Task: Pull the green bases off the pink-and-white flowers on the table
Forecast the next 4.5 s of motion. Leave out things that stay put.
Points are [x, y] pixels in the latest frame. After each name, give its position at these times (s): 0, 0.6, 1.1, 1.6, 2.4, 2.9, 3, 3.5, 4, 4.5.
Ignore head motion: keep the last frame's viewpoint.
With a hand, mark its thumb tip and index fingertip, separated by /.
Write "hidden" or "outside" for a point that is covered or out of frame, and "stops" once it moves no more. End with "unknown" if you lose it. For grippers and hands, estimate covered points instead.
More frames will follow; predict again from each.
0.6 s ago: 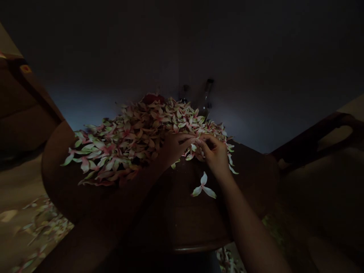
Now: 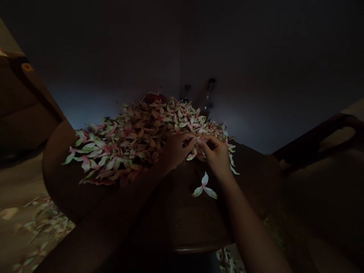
pink-and-white flower: [197, 144] [201, 140] [197, 142] [196, 141] [197, 141] [195, 141] [195, 142] [204, 143] [198, 141] [210, 138]
left hand: [194, 139]/[198, 139] [175, 127]/[177, 132] [191, 132]/[193, 135] [193, 136]/[194, 137] [197, 139]/[197, 141] [194, 140]/[195, 144] [194, 138]/[194, 144] [173, 127]/[168, 137] [196, 132]/[190, 142] [192, 132]/[196, 129]
right hand: [198, 141]/[199, 143] [210, 137]/[211, 139] [205, 142]/[205, 143] [200, 142]/[201, 145] [200, 143]/[202, 146] [197, 141]/[197, 149] [198, 141]/[197, 149] [213, 135]/[209, 144] [209, 135]/[203, 137] [208, 135]/[207, 136]

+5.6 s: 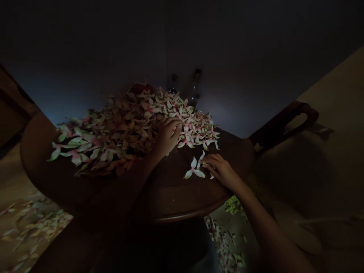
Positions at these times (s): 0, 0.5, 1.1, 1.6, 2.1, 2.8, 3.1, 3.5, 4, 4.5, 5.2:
pink-and-white flower: [203, 162] [254, 188] hidden hidden hidden hidden hidden hidden hidden hidden hidden
small pale flower piece: hidden hidden hidden hidden [219, 146] [225, 148] [248, 234] hidden hidden hidden hidden
left hand: [181, 125]/[185, 126] [181, 126]/[185, 127] [180, 124]/[184, 127] [177, 123]/[181, 125] [176, 121]/[180, 122] [176, 122]/[179, 124] [174, 123]/[176, 125] [171, 126]/[173, 121] [167, 128]/[170, 127] [172, 126]/[174, 123] [166, 129]/[165, 129]
right hand: [205, 166]/[200, 162] [253, 194]/[252, 193] [233, 224]/[230, 219] [197, 186]/[191, 182] [228, 252]/[228, 252] [228, 151]/[225, 151] [245, 231]/[245, 229] unknown

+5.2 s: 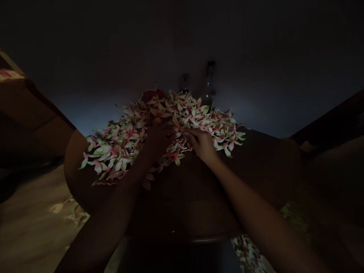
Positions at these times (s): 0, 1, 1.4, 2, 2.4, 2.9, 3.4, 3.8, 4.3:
pink-and-white flower: [179, 130] [176, 129] [179, 129] [181, 131] [182, 127] [183, 129] [182, 129] [186, 126] [187, 125]
left hand: [176, 135]/[176, 134] [176, 133]/[173, 130] [178, 132]/[178, 131] [182, 135]/[182, 133] [181, 133]/[179, 126] [180, 132]/[179, 128] [179, 132]/[179, 130] [151, 119]/[148, 121] [145, 124]/[146, 125]
right hand: [186, 133]/[181, 133] [181, 138]/[177, 128] [181, 138]/[180, 129] [185, 135]/[182, 140] [184, 134]/[181, 131] [182, 135]/[182, 129] [183, 135]/[182, 129] [186, 131]/[188, 123] [187, 131]/[186, 122]

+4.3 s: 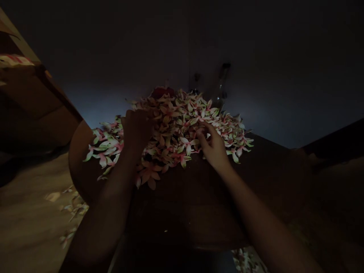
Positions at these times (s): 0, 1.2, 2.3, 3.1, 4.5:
pink-and-white flower: [199, 127] [195, 137] [198, 135] [199, 134] [196, 138]
left hand: [155, 121]/[155, 122] [197, 138]/[194, 136] [197, 136]/[198, 136] [197, 136]/[198, 135] [193, 138]/[193, 142]
right hand: [198, 132]/[198, 123] [199, 137]/[195, 138] [199, 134]/[199, 135] [199, 134]/[202, 130] [199, 140]/[199, 141]

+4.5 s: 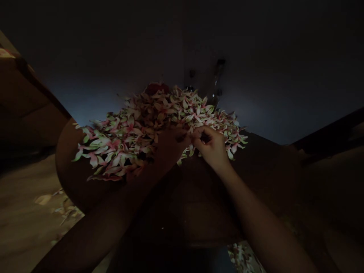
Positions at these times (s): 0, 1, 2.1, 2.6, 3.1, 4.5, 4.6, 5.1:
pink-and-white flower: [191, 135] [188, 134] [182, 131] [185, 135] [181, 133] hidden hidden [190, 134]
left hand: [188, 135]/[188, 139] [183, 129]/[181, 134] [175, 124]/[170, 138] [180, 132]/[173, 141] [173, 127]/[165, 138] [174, 126]/[168, 135] [177, 127]/[171, 136] [191, 137]/[193, 137]
right hand: [194, 136]/[194, 138] [192, 135]/[194, 134] [191, 138]/[185, 133] [190, 139]/[182, 138] [193, 140]/[181, 140] [225, 244]/[217, 238] [200, 171]/[196, 168] [191, 134]/[193, 132]

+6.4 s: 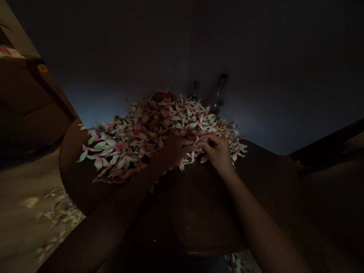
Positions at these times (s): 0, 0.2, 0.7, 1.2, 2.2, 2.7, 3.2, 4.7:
pink-and-white flower: [196, 142] [196, 142] [195, 141] [194, 139] [219, 136] hidden hidden hidden
left hand: [196, 146]/[190, 155] [196, 147]/[192, 155] [196, 144]/[192, 153] [190, 139]/[187, 148] [158, 117]/[161, 131] [177, 120]/[175, 133] [180, 128]/[181, 129] [193, 143]/[191, 146]
right hand: [197, 142]/[198, 142] [198, 142]/[199, 142] [197, 141]/[199, 141] [199, 143]/[197, 143] [227, 136]/[226, 141] unknown

